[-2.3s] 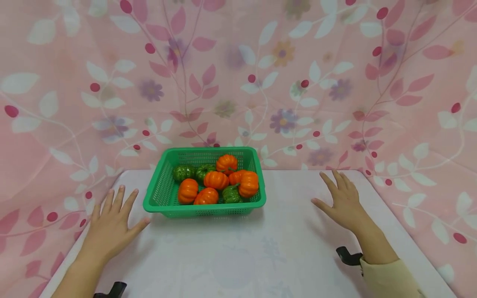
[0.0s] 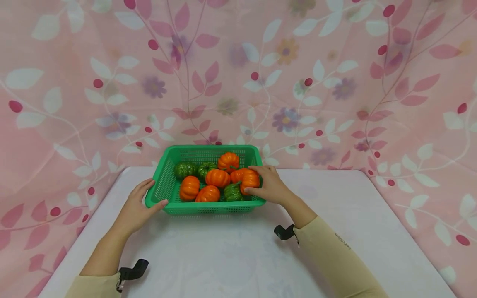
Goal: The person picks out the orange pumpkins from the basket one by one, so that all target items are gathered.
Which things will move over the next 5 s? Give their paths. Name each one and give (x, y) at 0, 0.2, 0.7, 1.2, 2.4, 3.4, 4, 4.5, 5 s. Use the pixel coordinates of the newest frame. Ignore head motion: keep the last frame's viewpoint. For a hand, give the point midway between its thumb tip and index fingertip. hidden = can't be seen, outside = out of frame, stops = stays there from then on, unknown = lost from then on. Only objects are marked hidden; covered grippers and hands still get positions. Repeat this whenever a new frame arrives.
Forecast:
orange pumpkin: (250, 181) (249, 181) (252, 181) (265, 172) (282, 175) stops
right hand: (244, 179) (244, 180) (247, 181) (263, 172) (286, 175) (287, 176) (289, 176) (291, 170) (274, 166)

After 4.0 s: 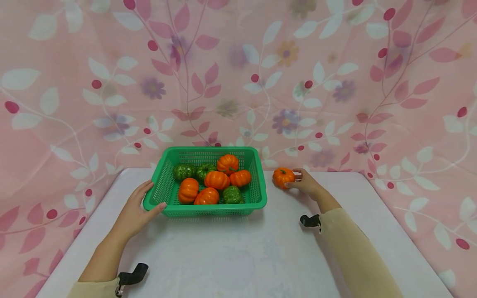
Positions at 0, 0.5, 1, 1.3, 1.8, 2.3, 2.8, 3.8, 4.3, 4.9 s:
orange pumpkin: (217, 180) (217, 180) (217, 180) (217, 180) (217, 180) (217, 180) (216, 180) (228, 172) (260, 165) (305, 163)
right hand: (288, 177) (290, 172) (273, 169) (255, 170) (230, 172) (219, 174) (215, 177) (229, 170) (263, 165) (305, 163)

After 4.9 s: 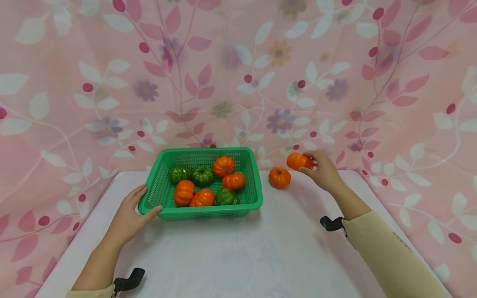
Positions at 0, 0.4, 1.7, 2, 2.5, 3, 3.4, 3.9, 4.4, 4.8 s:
orange pumpkin: (300, 162) (306, 171) (301, 179) stops
right hand: (300, 162) (306, 171) (303, 180) (303, 180) (305, 176) (285, 171) (255, 172) (234, 174) (227, 176) (225, 177)

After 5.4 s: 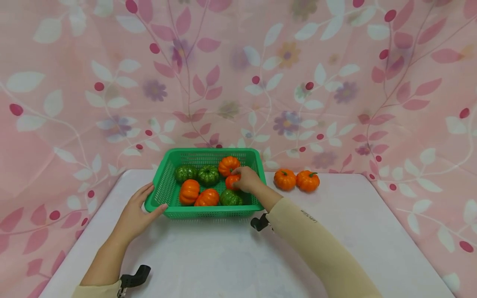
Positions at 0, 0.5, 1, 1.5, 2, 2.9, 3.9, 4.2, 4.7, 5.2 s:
orange pumpkin: (234, 182) (238, 174) (257, 168) (294, 172) (323, 179) (335, 185) (336, 188) (339, 188) (335, 184) (331, 185)
right hand: (230, 180) (232, 172) (256, 164) (294, 169) (326, 175) (342, 181) (341, 181) (342, 183) (341, 179) (341, 183)

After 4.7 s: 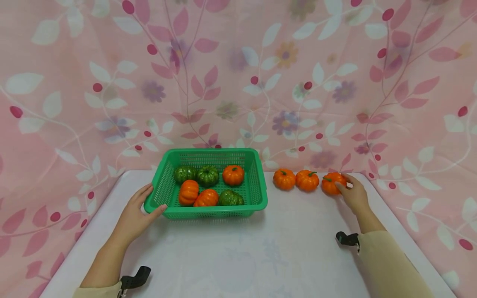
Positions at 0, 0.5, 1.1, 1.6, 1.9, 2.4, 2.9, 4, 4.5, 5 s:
right hand: (340, 178) (340, 182) (334, 180) (335, 180) (336, 179) (326, 170) (285, 163) (229, 163) (229, 167) (230, 172)

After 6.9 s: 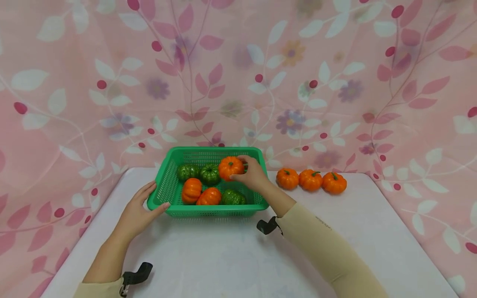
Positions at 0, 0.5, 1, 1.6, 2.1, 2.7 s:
orange pumpkin: (231, 169) (250, 170) (279, 177) (289, 190) (291, 197) (293, 198)
right hand: (232, 166) (252, 169) (282, 176) (292, 189) (294, 195) (296, 196)

